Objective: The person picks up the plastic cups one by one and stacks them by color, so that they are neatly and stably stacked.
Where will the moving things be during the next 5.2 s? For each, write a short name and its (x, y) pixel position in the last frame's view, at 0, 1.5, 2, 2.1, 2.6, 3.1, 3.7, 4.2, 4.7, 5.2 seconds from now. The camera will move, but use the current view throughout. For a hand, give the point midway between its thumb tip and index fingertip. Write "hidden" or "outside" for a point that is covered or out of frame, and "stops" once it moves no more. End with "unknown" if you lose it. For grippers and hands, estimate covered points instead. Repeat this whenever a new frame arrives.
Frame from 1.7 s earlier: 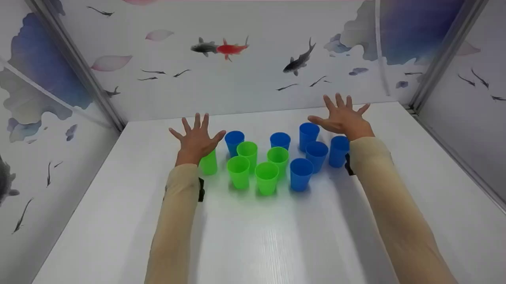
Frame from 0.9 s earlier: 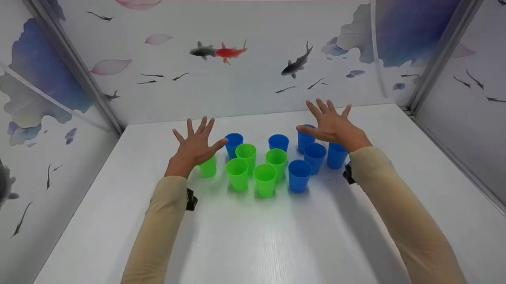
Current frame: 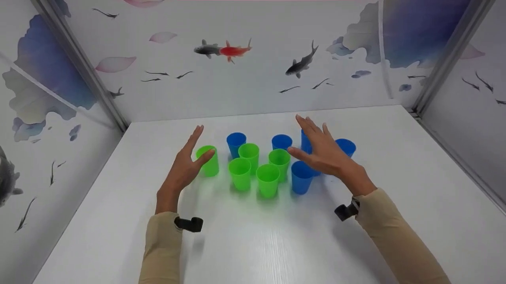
green plastic cup: (268, 181) (268, 181) (268, 181) (268, 181) (265, 183) (262, 179) (251, 155) (233, 142) (214, 138) (206, 143)
left hand: (212, 140) (210, 156) (212, 154) (213, 155) (216, 159) stops
right hand: (296, 136) (275, 173) (274, 173) (273, 172) (269, 173) (265, 170) (253, 149) (234, 134) (217, 131) (209, 135)

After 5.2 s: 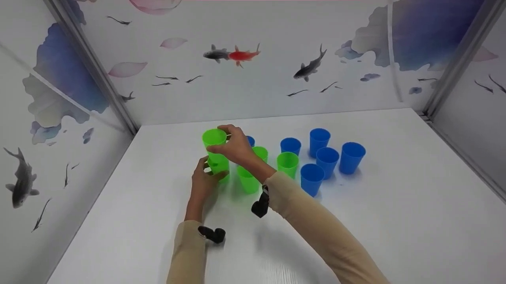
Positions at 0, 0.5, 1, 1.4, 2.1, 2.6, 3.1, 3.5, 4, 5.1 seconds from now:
green plastic cup: (216, 146) (218, 157) (218, 163) stops
right hand: (218, 139) (222, 147) (234, 143) (252, 144) (279, 151) (288, 150) (291, 154) (291, 157) (291, 159) (284, 162)

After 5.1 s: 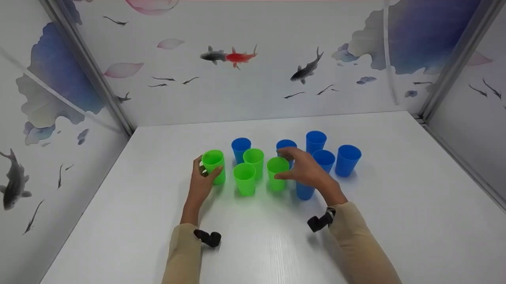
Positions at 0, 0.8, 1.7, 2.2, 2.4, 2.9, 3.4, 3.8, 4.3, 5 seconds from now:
green plastic cup: (277, 174) (265, 155) (230, 145) (218, 143) (216, 142) (213, 152) (214, 161) stops
right hand: (280, 165) (267, 145) (231, 137) (221, 133) (218, 133) (216, 142) (222, 145) (238, 145) (256, 143) (260, 151)

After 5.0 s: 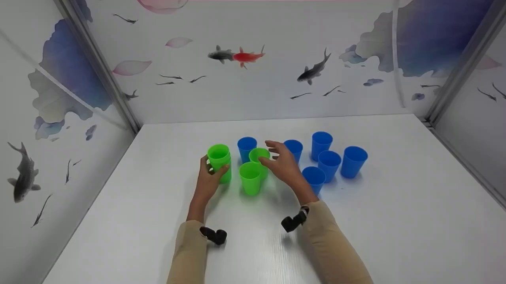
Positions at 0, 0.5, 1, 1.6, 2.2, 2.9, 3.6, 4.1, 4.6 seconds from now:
green plastic cup: (260, 163) (260, 163) (260, 163) (259, 163) (260, 159) (252, 144) (227, 128) (215, 137) (217, 145)
right hand: (266, 150) (265, 154) (266, 155) (265, 157) (265, 152) (257, 138) (230, 125) (218, 132) (221, 140)

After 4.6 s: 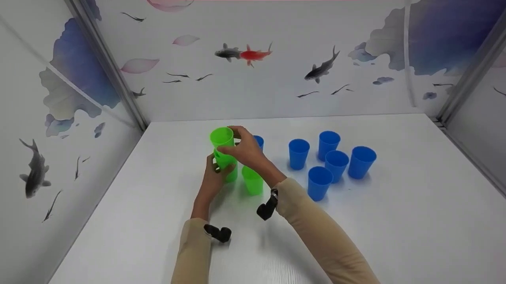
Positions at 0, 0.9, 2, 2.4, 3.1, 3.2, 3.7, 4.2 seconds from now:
green plastic cup: (253, 180) (253, 180) (253, 180) (253, 180) (255, 177) (254, 177) (254, 170) (253, 158)
right hand: (227, 139) (243, 142) (256, 160) (253, 168) (256, 172) (256, 172) (256, 162) (255, 152)

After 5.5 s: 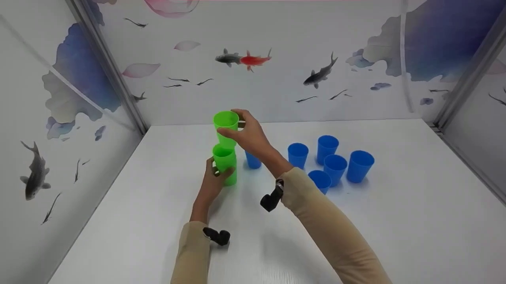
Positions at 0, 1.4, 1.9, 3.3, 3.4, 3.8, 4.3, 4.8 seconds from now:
green plastic cup: (227, 129) (224, 153) stops
right hand: (230, 121) (238, 132) (268, 120) (355, 130) (359, 133) (363, 143) (361, 154) (360, 155)

